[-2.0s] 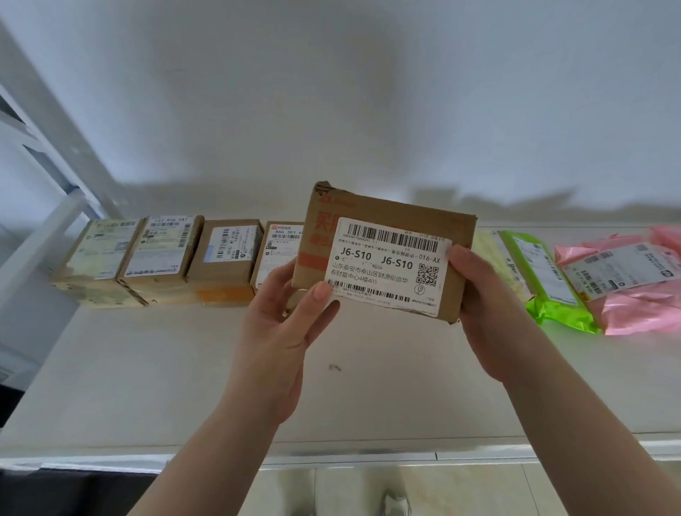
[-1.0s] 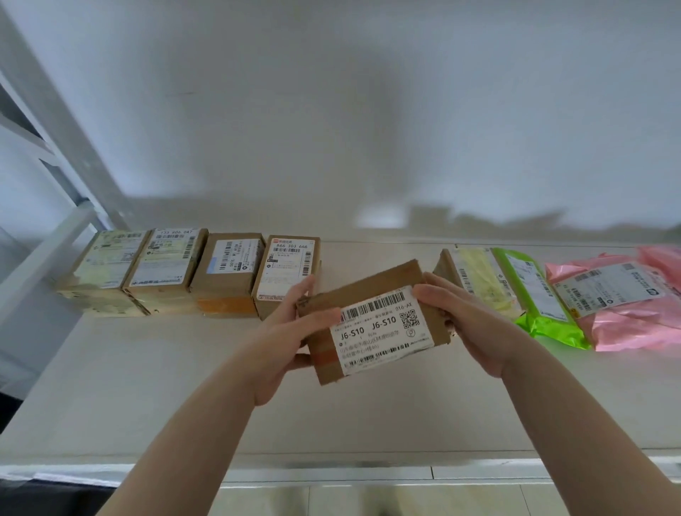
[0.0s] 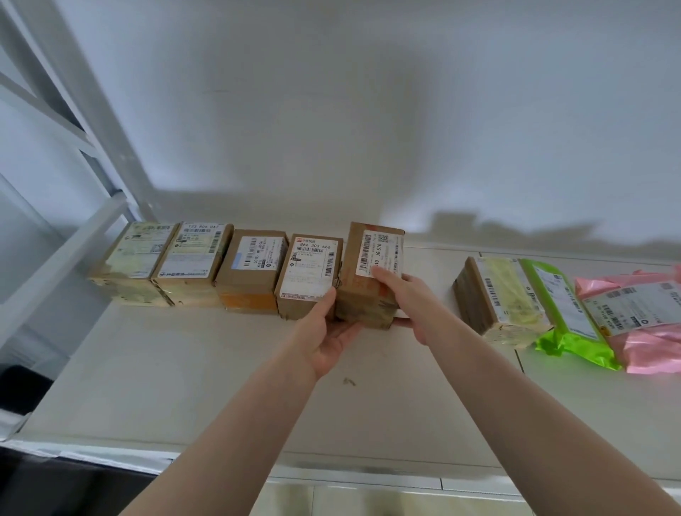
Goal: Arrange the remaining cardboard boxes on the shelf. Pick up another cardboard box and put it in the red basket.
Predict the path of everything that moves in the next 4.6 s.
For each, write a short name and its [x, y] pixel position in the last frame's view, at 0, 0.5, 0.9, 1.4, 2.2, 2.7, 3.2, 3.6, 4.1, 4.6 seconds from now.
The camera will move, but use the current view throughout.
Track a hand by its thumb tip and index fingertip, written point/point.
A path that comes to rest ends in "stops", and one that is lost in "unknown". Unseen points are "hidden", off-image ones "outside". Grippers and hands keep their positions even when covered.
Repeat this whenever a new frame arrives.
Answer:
brown cardboard box with red print: [370, 273] [366, 272] [369, 272] [382, 277] [397, 279] [392, 279] [385, 276] stops
small box with yellow tape over its label: [502, 300] [502, 300] [502, 300] [502, 300] [502, 300] [502, 300] [502, 300] [509, 298] [490, 284] [489, 267]
cardboard box with pale yellowish label: [134, 261] [134, 261] [121, 249] [152, 251] [162, 264] stops
cardboard box with large white and green label: [194, 262] [194, 262] [194, 262] [217, 264] [221, 260] [219, 265] stops
cardboard box with orange tape: [253, 269] [253, 269] [253, 269] [253, 269] [279, 271] [276, 269] [269, 269] stops
small cardboard box with white label and red logo: [310, 275] [310, 275] [310, 275] [310, 275] [310, 275] [332, 278] stops
left hand: [339, 290]/[337, 288] [322, 296]/[337, 320] [157, 225]/[151, 229] [193, 248]/[165, 234] [289, 293]/[274, 241] [339, 296]/[325, 246] [354, 272]/[338, 231] [515, 317]/[496, 292] [494, 310]/[488, 301] [492, 289]/[478, 264]
right hand: [372, 267]/[375, 273] [366, 265]/[368, 273] [355, 264]/[373, 260] [371, 271]/[386, 266] [390, 272]/[404, 268] [385, 268]/[401, 266] [417, 267]/[431, 273] [517, 331]/[506, 335] [514, 308]/[496, 310] [513, 304]/[500, 302]

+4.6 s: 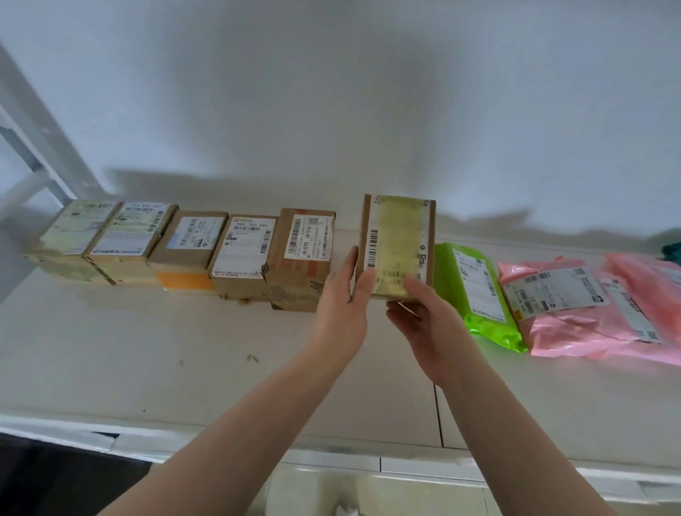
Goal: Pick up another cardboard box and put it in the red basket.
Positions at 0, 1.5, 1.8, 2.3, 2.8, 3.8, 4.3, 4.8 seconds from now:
small box with yellow tape over its label: [396, 247] [369, 284] [365, 288] [404, 352] outside outside outside outside
left hand: [373, 265]/[371, 241] [361, 300]/[349, 248] [357, 308]/[342, 251] [383, 395]/[370, 310] outside unknown
right hand: [398, 281]/[391, 279] [393, 294]/[388, 258] [389, 298]/[387, 259] [421, 379]/[430, 341] outside unknown

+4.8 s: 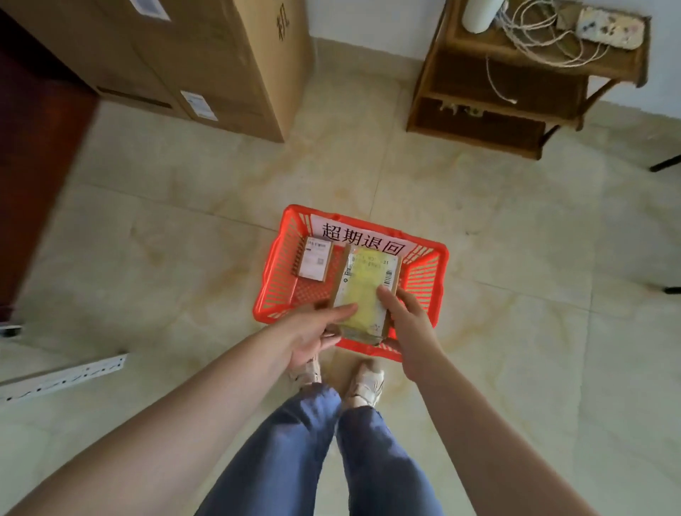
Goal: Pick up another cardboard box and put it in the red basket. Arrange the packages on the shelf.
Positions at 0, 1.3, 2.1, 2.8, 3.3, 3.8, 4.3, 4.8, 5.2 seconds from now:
small box with yellow tape over its label: [365, 293] [345, 265] [324, 261] hidden hidden hidden hidden hidden hidden
left hand: [359, 311]/[349, 309] [337, 277]/[337, 277] [285, 287]/[288, 290] outside unknown
right hand: [377, 287]/[383, 284] [346, 272]/[351, 272] [312, 278]/[311, 285] outside unknown

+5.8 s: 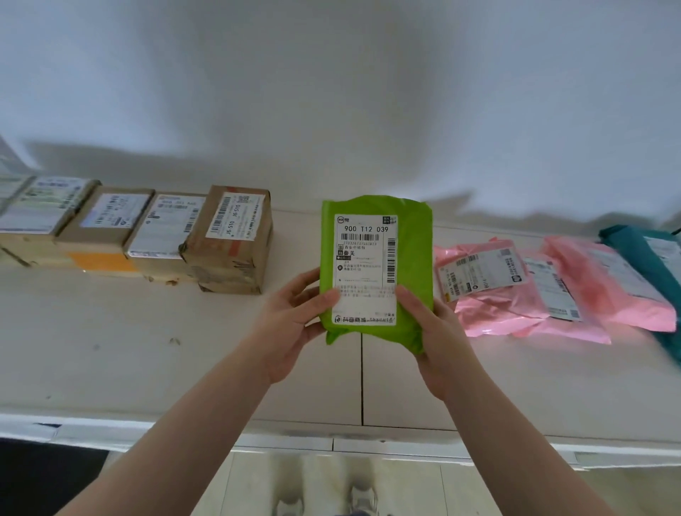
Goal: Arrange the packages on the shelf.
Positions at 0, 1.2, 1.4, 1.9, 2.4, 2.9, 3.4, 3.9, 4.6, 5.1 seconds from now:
bright green mailer bag: [376, 270] [383, 260] [379, 256] [360, 253] [307, 259] [317, 262] [370, 258] stops
plump pink mailer bag: [487, 284] [487, 284] [487, 284] [487, 284] [487, 284] [487, 284] [487, 284] [478, 286] [417, 253] [421, 265]
left hand: [335, 299]/[336, 274] [341, 279]/[340, 257] [337, 276]/[333, 254] [318, 276]/[313, 261] [285, 288]/[281, 290] [289, 288]/[278, 296] [377, 291]/[373, 299] [451, 298]/[444, 313] [397, 273]/[380, 259] [382, 262]/[377, 247]
right hand: [396, 295]/[390, 289] [396, 277]/[394, 274] [398, 284]/[397, 275] [378, 285]/[376, 276] [326, 274]/[343, 271] [335, 280]/[347, 264] [452, 262]/[458, 254] [496, 287]/[523, 273] [435, 286]/[474, 266] [474, 281]/[461, 262]

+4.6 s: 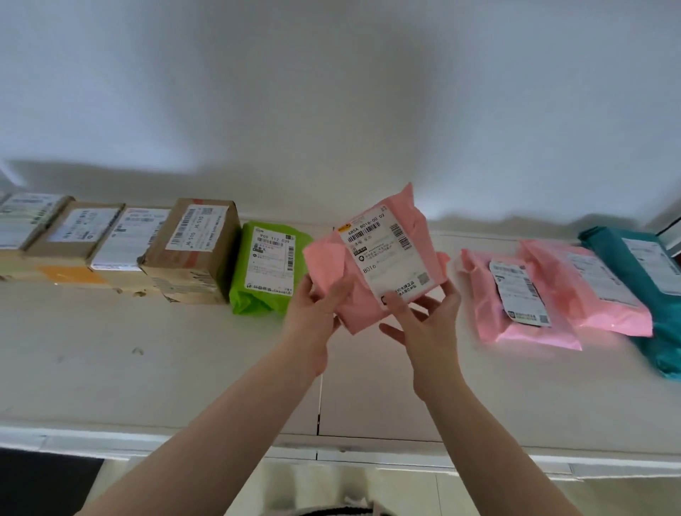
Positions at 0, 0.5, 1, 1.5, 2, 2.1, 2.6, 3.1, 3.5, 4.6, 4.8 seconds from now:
plump pink mailer bag: [375, 261] [368, 273] [365, 273] [363, 292] [369, 277] [368, 273] [354, 272] [347, 268] [351, 268] [344, 267] [344, 267]
left hand: [350, 281]/[337, 267] [321, 271]/[323, 256] [317, 273]/[317, 254] [314, 279]/[315, 263] [322, 296]/[325, 291] [327, 298]/[328, 293] [328, 305]/[326, 302] [324, 299]/[341, 322] [330, 299]/[348, 319] [325, 312]/[334, 324] [328, 316]/[338, 330]
right hand: [387, 294]/[430, 272] [414, 289]/[408, 270] [411, 292]/[404, 274] [406, 297]/[411, 279] [407, 276]/[412, 274] [391, 289]/[394, 286] [374, 279]/[385, 279] [359, 280]/[383, 261] [365, 279]/[381, 271] [363, 292]/[377, 296] [365, 298]/[383, 305]

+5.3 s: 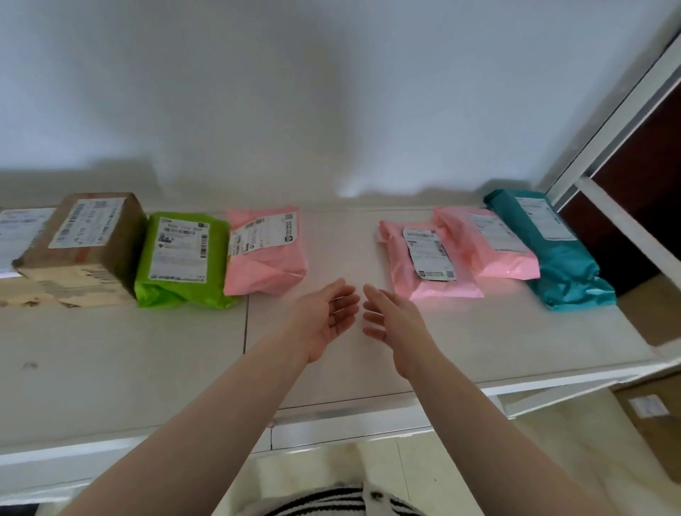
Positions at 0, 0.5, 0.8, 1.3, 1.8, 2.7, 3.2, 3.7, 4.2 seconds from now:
flat pink mailer bag: [428, 259] [431, 259] [421, 255] [372, 230] [344, 219] [339, 220] [338, 224] [342, 230] [358, 233]
left hand: [346, 281]/[355, 292] [414, 261]/[418, 272] [408, 262]/[393, 256] [360, 251]/[358, 240] [333, 236]/[318, 232] [311, 247]/[300, 231] [306, 248]/[300, 236] [313, 246]/[310, 246] [337, 261]/[344, 279]
right hand: [365, 287]/[371, 293] [436, 287]/[430, 298] [431, 282]/[426, 287] [418, 244]/[417, 254] [380, 245]/[379, 235] [366, 256]/[365, 238] [363, 261]/[365, 241] [369, 256]/[368, 242] [381, 245]/[396, 245]

